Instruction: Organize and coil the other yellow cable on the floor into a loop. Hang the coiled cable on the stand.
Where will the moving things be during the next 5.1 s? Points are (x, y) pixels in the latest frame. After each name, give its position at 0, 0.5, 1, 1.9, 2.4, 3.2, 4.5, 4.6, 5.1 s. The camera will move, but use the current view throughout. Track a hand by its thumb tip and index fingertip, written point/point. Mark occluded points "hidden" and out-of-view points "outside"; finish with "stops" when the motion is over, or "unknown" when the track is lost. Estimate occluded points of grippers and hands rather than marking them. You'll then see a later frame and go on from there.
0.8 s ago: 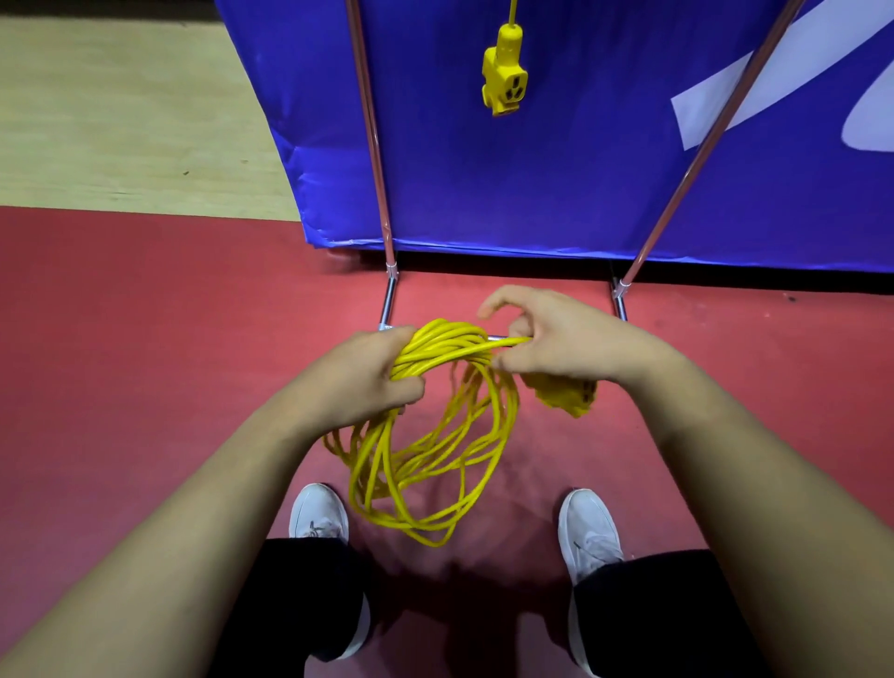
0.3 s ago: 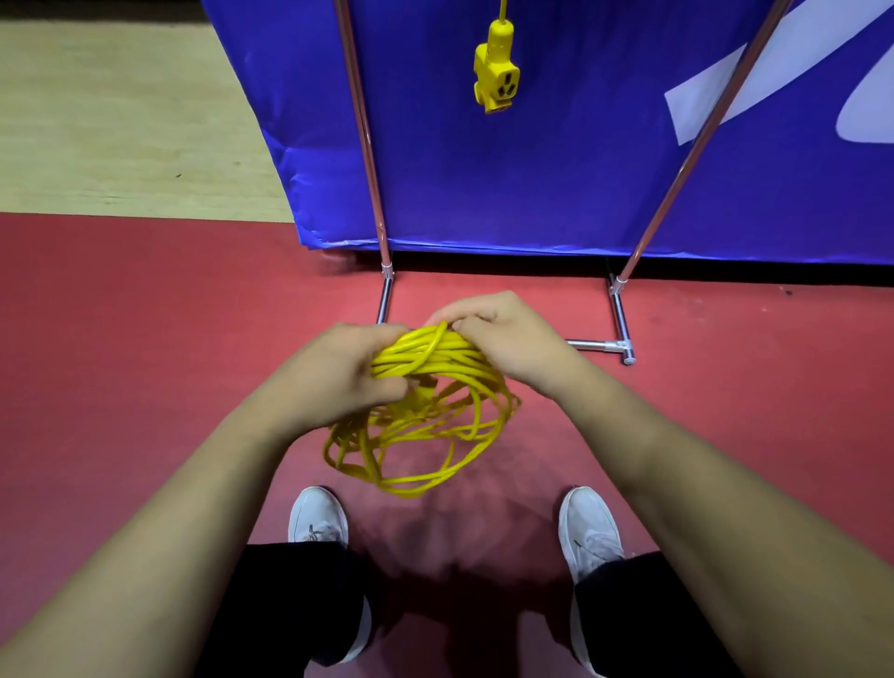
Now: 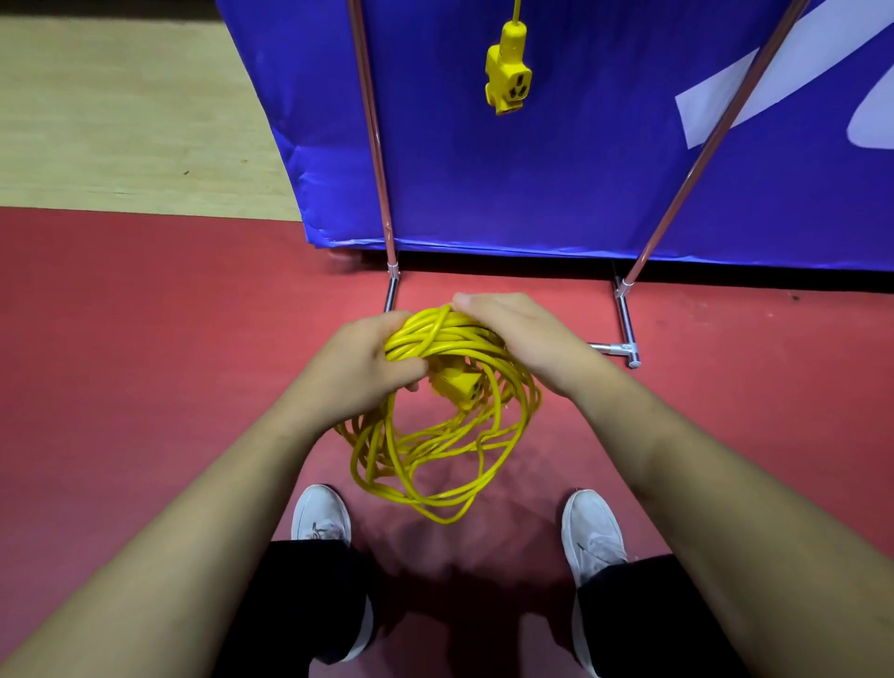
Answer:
coiled yellow extension cable: (439, 408) (408, 368) (415, 373) (407, 384) (423, 387) (433, 422) (731, 512) (742, 496) (661, 66)
left hand: (421, 368)/(427, 356) (396, 334)/(405, 325) (402, 334)/(408, 325) (397, 331)/(405, 263) (419, 333)/(424, 290) (435, 357)/(466, 322) (646, 415)/(666, 320) (696, 337)/(706, 217) outside
right hand: (453, 298)/(444, 326) (450, 347)/(471, 332) (404, 368)/(444, 316) (438, 351)/(453, 325) (472, 328)/(468, 308) (517, 270)/(516, 279) outside outside (752, 14)/outside

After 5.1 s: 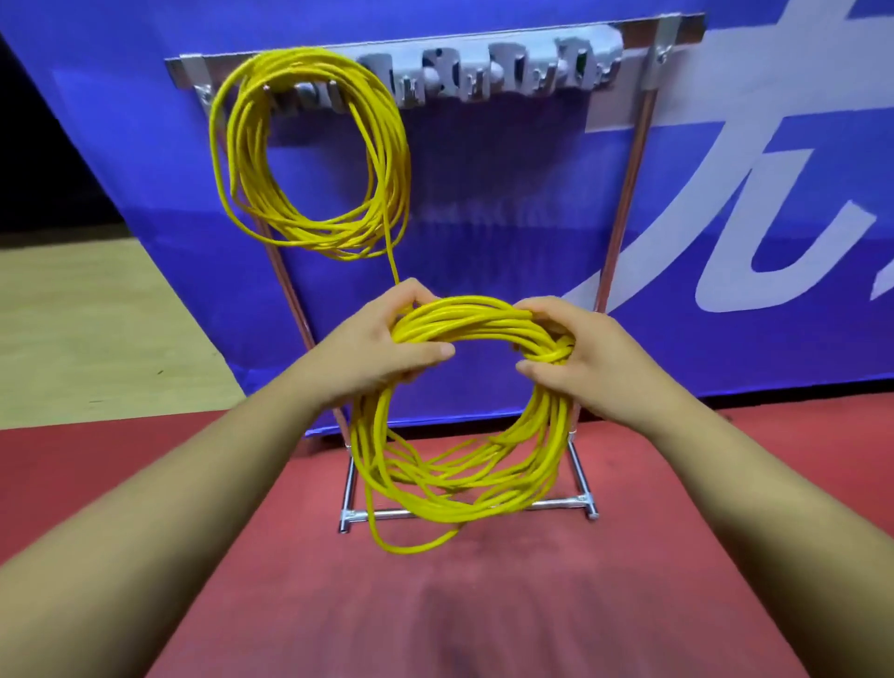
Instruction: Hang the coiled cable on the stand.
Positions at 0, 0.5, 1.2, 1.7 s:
coiled yellow extension cable: (462, 412) (536, 74) (580, 97) (580, 91)
left hand: (454, 351)/(440, 322) (494, 25)/outside (527, 74)/(550, 26) (537, 60)/(548, 29)
right hand: (518, 368)/(508, 318) (604, 22)/(591, 3) (622, 53)/(615, 40) (626, 43)/(620, 41)

